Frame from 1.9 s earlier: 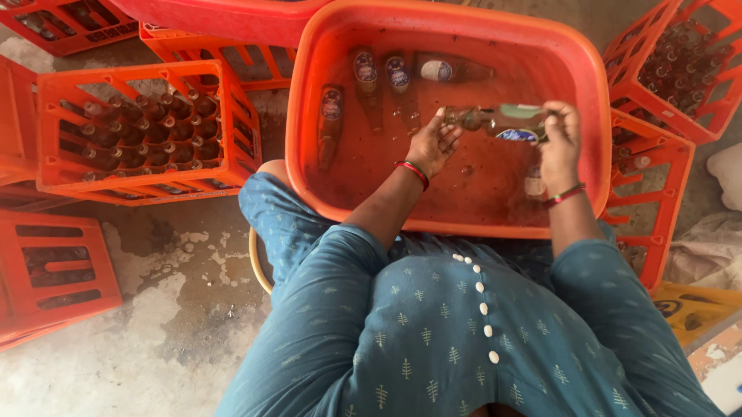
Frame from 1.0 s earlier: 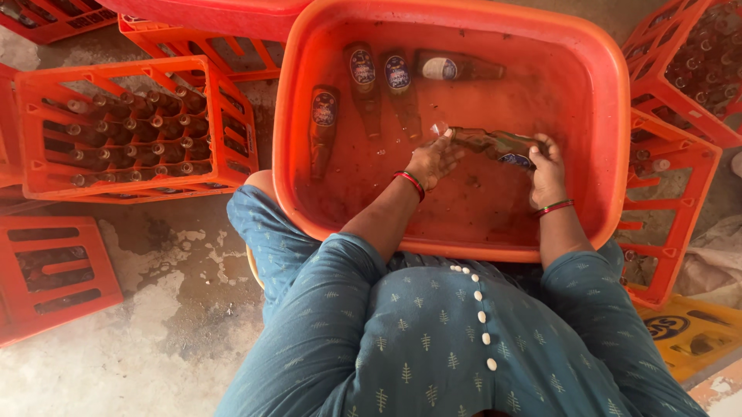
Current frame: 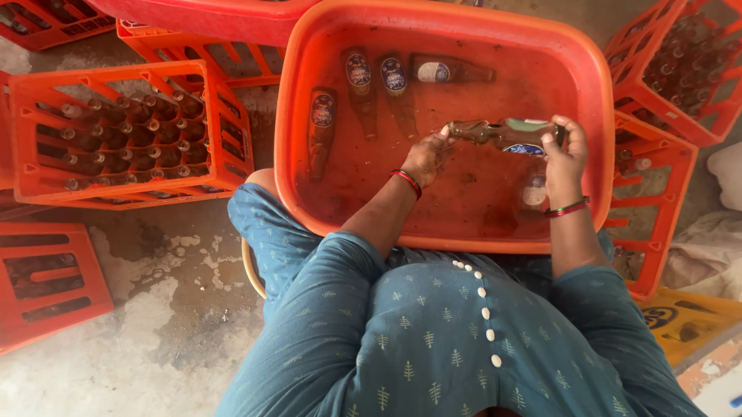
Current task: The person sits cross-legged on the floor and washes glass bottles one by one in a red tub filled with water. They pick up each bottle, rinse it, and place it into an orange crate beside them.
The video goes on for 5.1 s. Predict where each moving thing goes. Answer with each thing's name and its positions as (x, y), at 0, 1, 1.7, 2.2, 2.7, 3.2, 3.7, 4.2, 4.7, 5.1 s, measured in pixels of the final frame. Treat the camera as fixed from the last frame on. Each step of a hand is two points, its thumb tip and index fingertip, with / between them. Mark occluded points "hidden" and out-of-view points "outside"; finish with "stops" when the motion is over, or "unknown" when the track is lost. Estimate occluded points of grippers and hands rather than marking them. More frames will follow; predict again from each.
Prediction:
glass bottle with blue label: (510, 136) (523, 122) (496, 128) (487, 143) (486, 143) (483, 145) (482, 146) (481, 141) (507, 129) (514, 119)
left hand: (446, 129)/(452, 133) (445, 129)/(453, 130) (442, 137)/(444, 127) (441, 156)/(440, 136) (441, 155)/(442, 140) (440, 156)/(436, 136) (439, 161)/(437, 137) (436, 155)/(431, 133) (444, 140)/(446, 126) (447, 134)/(449, 121)
right hand: (546, 136)/(557, 120) (561, 123)/(580, 101) (543, 121)/(548, 113) (525, 142)/(526, 132) (523, 145)/(524, 134) (520, 146)/(520, 137) (524, 142)/(516, 145) (521, 137)/(521, 131) (553, 127)/(557, 112) (566, 116)/(572, 98)

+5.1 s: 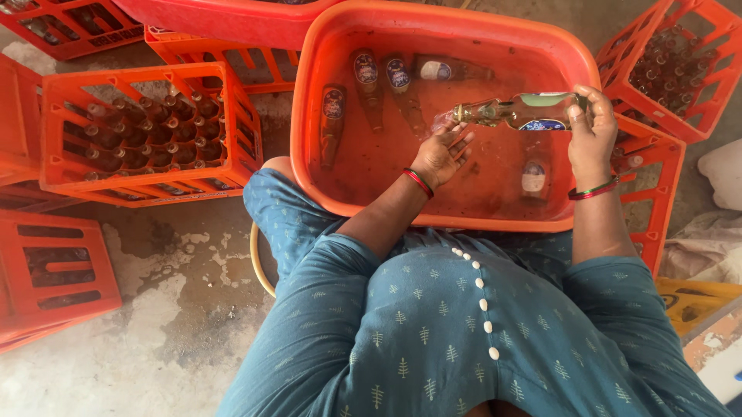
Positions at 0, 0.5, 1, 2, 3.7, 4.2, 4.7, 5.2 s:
glass bottle with blue label: (522, 112) (526, 105) (524, 103) (532, 107) (598, 53) (593, 40) (572, 39) (554, 52)
left hand: (456, 128)/(458, 117) (450, 122)/(456, 115) (447, 120)/(458, 121) (451, 125)/(457, 110) (520, 3)/outside (482, 43)/(482, 4) (463, 77)/(461, 40) (459, 89)/(462, 67)
right hand: (572, 108)/(578, 90) (571, 100)/(580, 76) (564, 100)/(574, 78) (573, 110)/(589, 87) (669, 54)/(617, 73) (667, 60)/(698, 13) (630, 55)/(638, 24) (606, 65)/(608, 20)

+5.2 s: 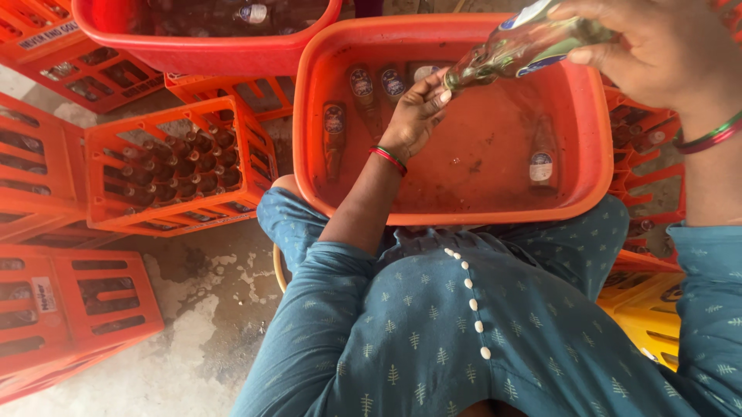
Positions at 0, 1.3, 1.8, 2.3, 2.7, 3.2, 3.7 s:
glass bottle with blue label: (527, 46) (474, 129) (629, 148) (619, 216) (582, 230) hidden hidden
glass bottle with blue and white label: (540, 158) (540, 158) (540, 158) (540, 158) (540, 158) (504, 183) (507, 182)
left hand: (448, 95)/(449, 73) (483, 132)/(476, 115) (552, 171)/(574, 107) (424, 172)/(421, 157) (424, 188)/(419, 172) (503, 197)/(504, 202) (512, 213)/(495, 199)
right hand: (568, 54)/(559, 11) (502, 161)/(519, 134) (618, 153)/(658, 142) (619, 212)/(643, 210) (582, 222)/(593, 223) (625, 210)/(640, 203) (560, 191)/(566, 179)

